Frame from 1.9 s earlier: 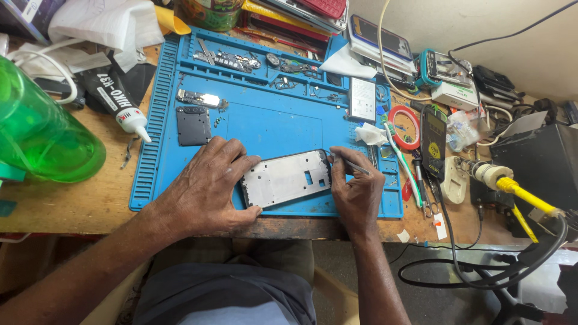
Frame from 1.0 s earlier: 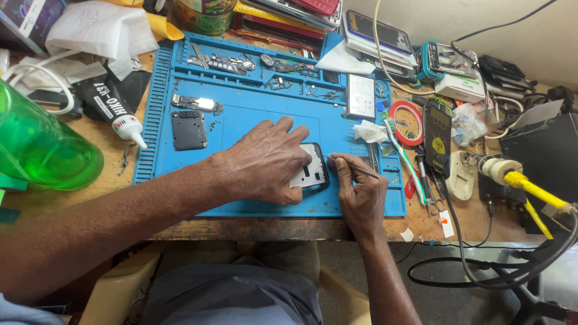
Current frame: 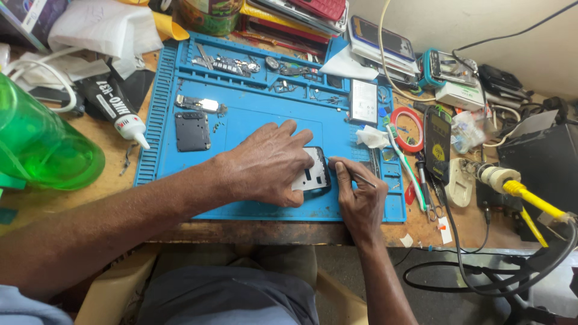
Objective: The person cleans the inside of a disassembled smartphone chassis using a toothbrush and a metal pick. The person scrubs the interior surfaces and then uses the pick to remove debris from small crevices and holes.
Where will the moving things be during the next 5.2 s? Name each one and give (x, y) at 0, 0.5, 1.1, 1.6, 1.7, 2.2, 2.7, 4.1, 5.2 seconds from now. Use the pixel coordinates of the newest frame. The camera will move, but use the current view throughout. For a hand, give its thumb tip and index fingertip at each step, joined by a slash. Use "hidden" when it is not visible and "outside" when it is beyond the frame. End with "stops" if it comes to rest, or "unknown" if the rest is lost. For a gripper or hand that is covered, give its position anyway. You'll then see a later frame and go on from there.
thin metal pick: (356, 175) (356, 171) (356, 175) (356, 175) (358, 174) (357, 174) (355, 173) (380, 173) (370, 194)
left hand: (292, 191)/(293, 168) (290, 191)/(290, 169) (290, 193)/(293, 168) (290, 193)/(293, 168) (290, 194)/(295, 168) (292, 194)/(295, 168) (290, 194)/(293, 169) (290, 188)/(311, 158) (304, 193)/(310, 164)
right hand: (338, 160)/(334, 154) (337, 161)/(335, 155) (337, 164)/(333, 157) (337, 163)/(335, 155) (340, 163)/(335, 156) (339, 163)/(335, 156) (338, 163)/(336, 155) (365, 162)/(358, 156) (354, 184)/(350, 179)

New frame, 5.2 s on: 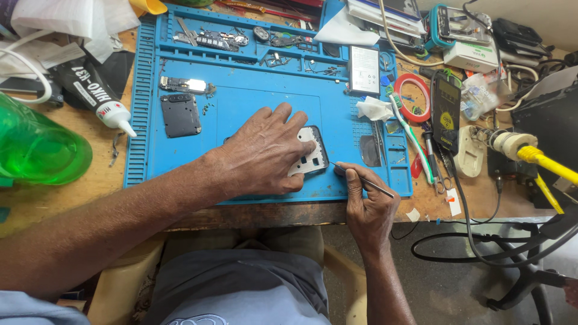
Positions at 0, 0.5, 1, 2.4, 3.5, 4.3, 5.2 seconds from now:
thin metal pick: (363, 180) (356, 183) (357, 174) (360, 170) (353, 171) (342, 152) (343, 142)
left hand: (294, 182)/(300, 151) (295, 182)/(296, 154) (289, 177)/(284, 157) (290, 174)/(291, 154) stops
right hand: (347, 170)/(342, 165) (341, 170)/(338, 164) (342, 163)/(339, 164) (342, 165)/(336, 168) (340, 159)/(335, 160) (335, 145)/(332, 147) (333, 133)/(329, 134)

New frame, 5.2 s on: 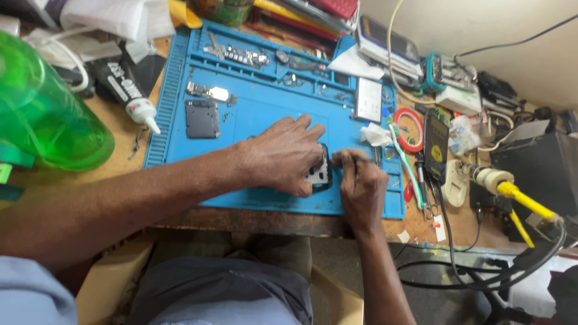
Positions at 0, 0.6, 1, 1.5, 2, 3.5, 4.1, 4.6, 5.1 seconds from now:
silver smartphone chassis with black rim: (320, 171) (321, 169) (314, 167) (319, 168) (311, 152) (314, 148) stops
thin metal pick: (354, 159) (354, 148) (391, 153) (435, 196) (416, 190) (363, 168) (351, 166) (351, 149) (351, 144)
left hand: (298, 188)/(305, 169) (297, 186)/(305, 170) (301, 189)/(318, 160) (300, 198)/(309, 142) (307, 177)/(305, 124) (276, 172)/(303, 141) (279, 171)/(304, 138) (281, 172)/(301, 139) (281, 171)/(298, 140)
right hand: (345, 150)/(340, 151) (341, 144)/(337, 143) (380, 144)/(368, 141) (434, 181)/(419, 174) (411, 180)/(397, 173) (344, 166)/(344, 161) (335, 164)/(335, 158) (336, 156)/(336, 151) (334, 153)/(333, 146)

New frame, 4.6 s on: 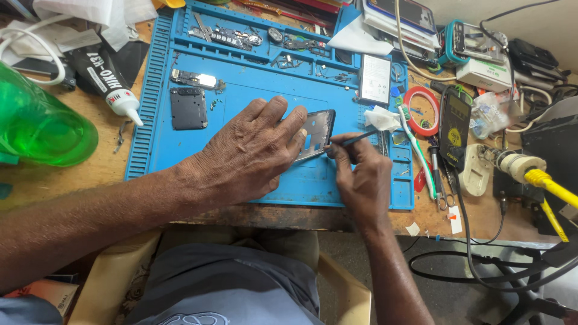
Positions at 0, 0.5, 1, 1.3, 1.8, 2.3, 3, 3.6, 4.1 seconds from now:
silver smartphone chassis with black rim: (313, 135) (311, 136) (313, 132) (311, 132) (298, 136) (296, 137) (293, 136) (289, 139) (327, 239)
thin metal pick: (352, 140) (353, 134) (339, 140) (336, 141) (333, 154) (355, 155) (340, 172) (339, 171) (371, 162)
left hand: (273, 166)/(293, 130) (272, 166)/(290, 131) (273, 168)/(295, 129) (275, 166)/(292, 131) (271, 168)/(280, 134) (270, 169)/(289, 130) (268, 170)/(280, 127) (253, 171)/(281, 131) (293, 281)/(309, 292)
right hand: (335, 148)/(335, 142) (333, 144)/(332, 136) (324, 149)/(322, 142) (320, 150)/(317, 141) (318, 154)/(318, 148) (327, 153)/(333, 147) (316, 165)/(315, 155) (315, 163)/(315, 155) (378, 177)/(383, 166)

